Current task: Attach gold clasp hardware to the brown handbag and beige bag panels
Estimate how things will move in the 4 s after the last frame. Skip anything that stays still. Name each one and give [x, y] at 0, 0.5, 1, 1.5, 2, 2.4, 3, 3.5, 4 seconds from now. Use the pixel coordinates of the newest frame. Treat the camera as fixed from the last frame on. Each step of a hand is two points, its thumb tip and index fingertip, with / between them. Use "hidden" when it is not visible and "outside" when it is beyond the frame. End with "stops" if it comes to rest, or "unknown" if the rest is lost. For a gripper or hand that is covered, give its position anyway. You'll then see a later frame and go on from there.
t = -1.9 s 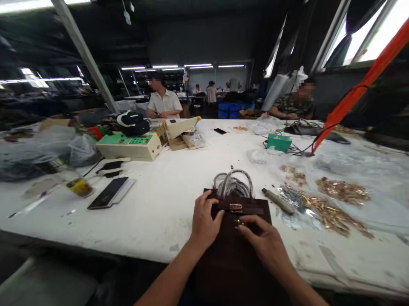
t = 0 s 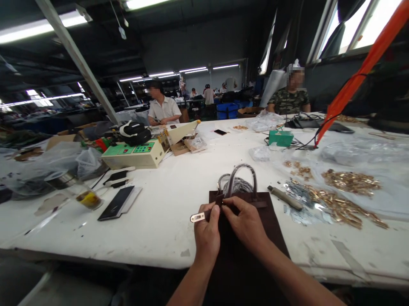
brown handbag panel with beige lining: [244, 248] [253, 237] [253, 237] [253, 237] [253, 237] [249, 249] stops
small gold clasp fitting: hidden hidden hidden [355, 218] [273, 224] [266, 211] [258, 196] [268, 205] [265, 207]
left hand: [216, 206]/[218, 205] [219, 202]/[211, 187] [243, 210]/[245, 197] [245, 205]/[246, 202] [252, 204]/[252, 199] [266, 204]/[263, 201] [249, 201]/[247, 190] [256, 203]/[251, 192] [256, 200]/[251, 201]
right hand: [224, 206]/[220, 204] [308, 216]/[304, 214] [350, 217]/[346, 214] [357, 219]/[356, 218] [284, 225]/[276, 221] [254, 227]/[246, 217] [264, 197]/[260, 197] [271, 205]/[270, 206] [268, 209]/[268, 210]

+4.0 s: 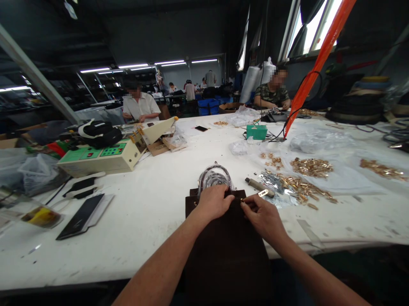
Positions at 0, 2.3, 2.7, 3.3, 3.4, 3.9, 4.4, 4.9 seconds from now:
brown handbag panel with beige lining: [226, 247] hidden [222, 219] [216, 246] [215, 249] stops
small gold clasp fitting: [242, 201] [236, 204] [236, 204] [220, 215] [225, 207] [235, 203] [230, 209] [230, 210]
right hand: [243, 203]/[243, 204] [280, 167]/[277, 163] [276, 162]/[276, 163] [216, 222]/[212, 209] [220, 213]/[218, 204] [227, 208]/[226, 201] [222, 212]/[221, 210] [223, 214]/[220, 213]

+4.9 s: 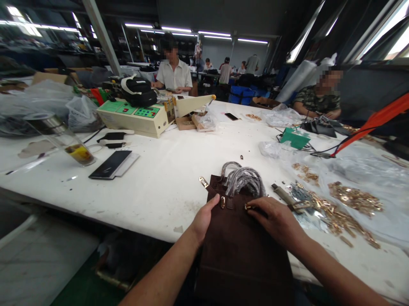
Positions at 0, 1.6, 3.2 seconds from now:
brown handbag panel with beige lining: [244, 245] [244, 246] [181, 209]
left hand: [221, 196]/[240, 200] [224, 198]/[241, 201] [139, 242]/[158, 204]
right hand: [252, 211]/[249, 208] [247, 211]/[245, 210] [258, 222]/[254, 208]

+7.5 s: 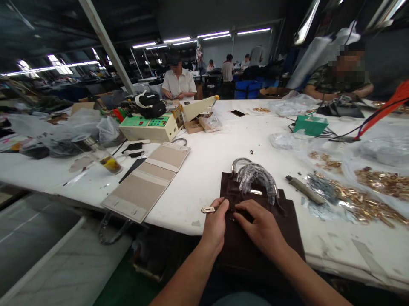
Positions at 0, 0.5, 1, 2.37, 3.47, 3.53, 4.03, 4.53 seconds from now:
brown handbag panel with wrapped handles: [259, 234] [259, 232] [257, 233] [257, 232] [266, 221] [266, 221] [266, 221] [263, 229]
small gold clasp fitting: hidden hidden hidden hidden [360, 208] [358, 207] [319, 214] hidden
left hand: [228, 200]/[229, 201] [226, 203]/[227, 203] [226, 203]/[228, 202] [229, 202]/[232, 202] [270, 211]/[277, 201] [275, 212]/[283, 204] [282, 206]/[283, 203] [324, 214]/[318, 201]
right hand: [239, 213]/[234, 210] [228, 221]/[226, 224] [235, 219]/[234, 216] [240, 208]/[238, 203] [363, 212]/[357, 206] [363, 212]/[358, 206] [326, 214]/[316, 218] [279, 213]/[271, 210]

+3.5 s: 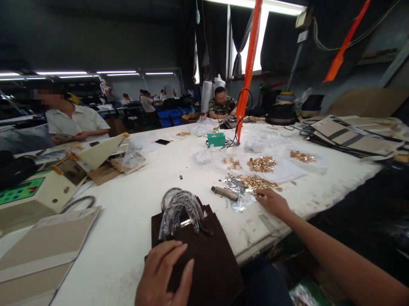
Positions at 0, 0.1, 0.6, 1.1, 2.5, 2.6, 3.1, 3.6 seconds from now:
brown handbag panel with wrapped handles: [195, 263] [195, 263] [195, 263] [188, 288] [197, 280] stops
small gold clasp fitting: [258, 195] [257, 195] [232, 224] hidden [218, 232] [217, 233] stops
left hand: [185, 262]/[185, 248] [191, 258]/[193, 245] [206, 236]/[207, 232] [226, 230]/[224, 216] [205, 246]/[199, 236] [205, 245]/[199, 238] [207, 245]/[201, 240] [207, 248]/[202, 243]
right hand: [259, 197]/[257, 194] [260, 197]/[257, 194] [233, 224]/[232, 228] [204, 249]/[198, 248] [218, 237]/[217, 236] [217, 240]/[216, 238] [216, 240]/[215, 233] [214, 238]/[214, 226]

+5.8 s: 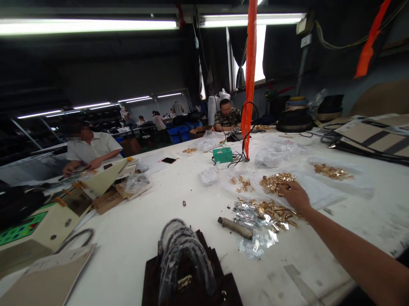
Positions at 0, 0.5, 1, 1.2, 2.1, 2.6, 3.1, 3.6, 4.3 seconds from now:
brown handbag panel with wrapped handles: [189, 289] [189, 289] outside outside outside outside outside stops
small gold clasp fitting: [224, 295] [224, 295] [224, 295] [224, 295] outside outside outside outside outside
handful of gold hardware: [281, 186] [290, 187] [279, 241] [280, 265] [283, 282] stops
right hand: [281, 185]/[281, 184] [289, 179]/[290, 183] [275, 240]/[275, 237] [271, 248]/[268, 242] outside outside outside outside outside

